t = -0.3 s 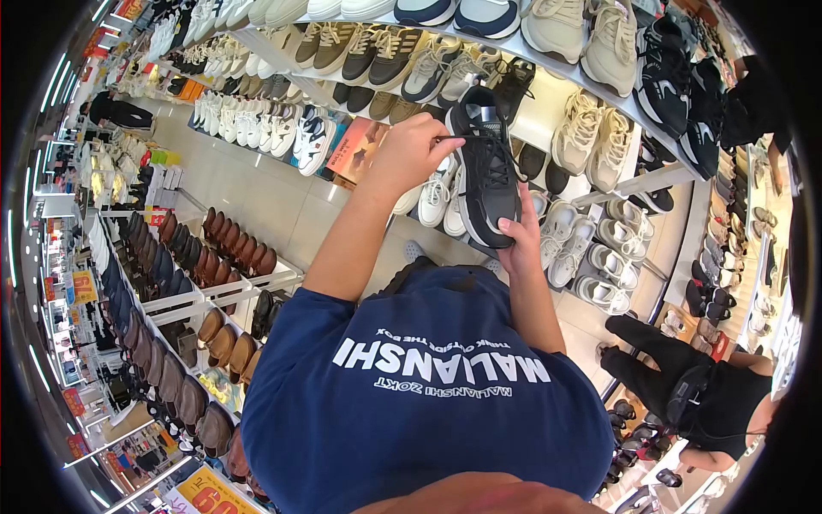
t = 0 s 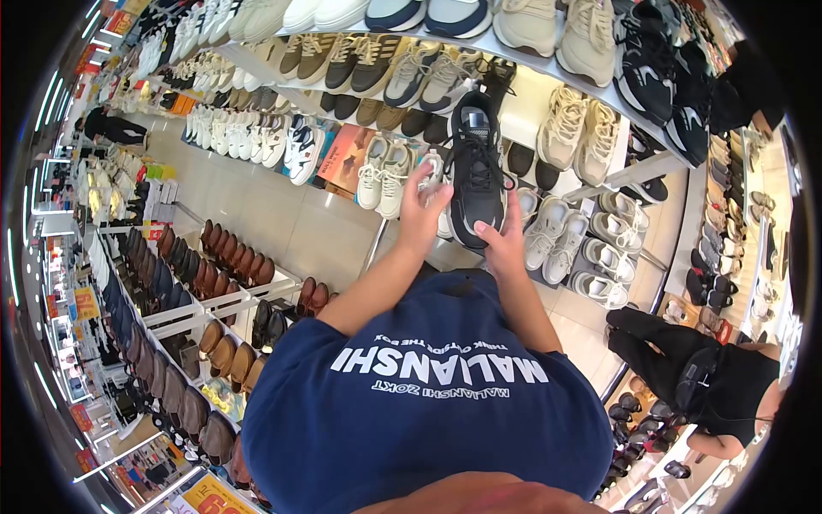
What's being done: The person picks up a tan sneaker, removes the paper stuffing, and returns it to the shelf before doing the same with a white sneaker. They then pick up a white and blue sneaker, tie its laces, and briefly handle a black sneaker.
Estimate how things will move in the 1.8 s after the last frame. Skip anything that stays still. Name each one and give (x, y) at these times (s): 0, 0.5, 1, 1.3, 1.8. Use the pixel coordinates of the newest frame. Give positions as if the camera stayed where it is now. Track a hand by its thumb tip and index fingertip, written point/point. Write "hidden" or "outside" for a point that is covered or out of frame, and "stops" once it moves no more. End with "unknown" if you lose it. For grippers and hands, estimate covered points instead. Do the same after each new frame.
black sneaker with white trim: (477, 170) (514, 185) (521, 164) (521, 124) (521, 113)
left hand: (446, 189)/(429, 167) (502, 229)/(498, 220) (506, 211)/(506, 198) (514, 162)/(510, 158) (509, 138)/(497, 126)
right hand: (478, 224)/(504, 185) (508, 229)/(538, 202) (521, 209)/(531, 186) (521, 166)/(515, 165) (515, 135)/(509, 147)

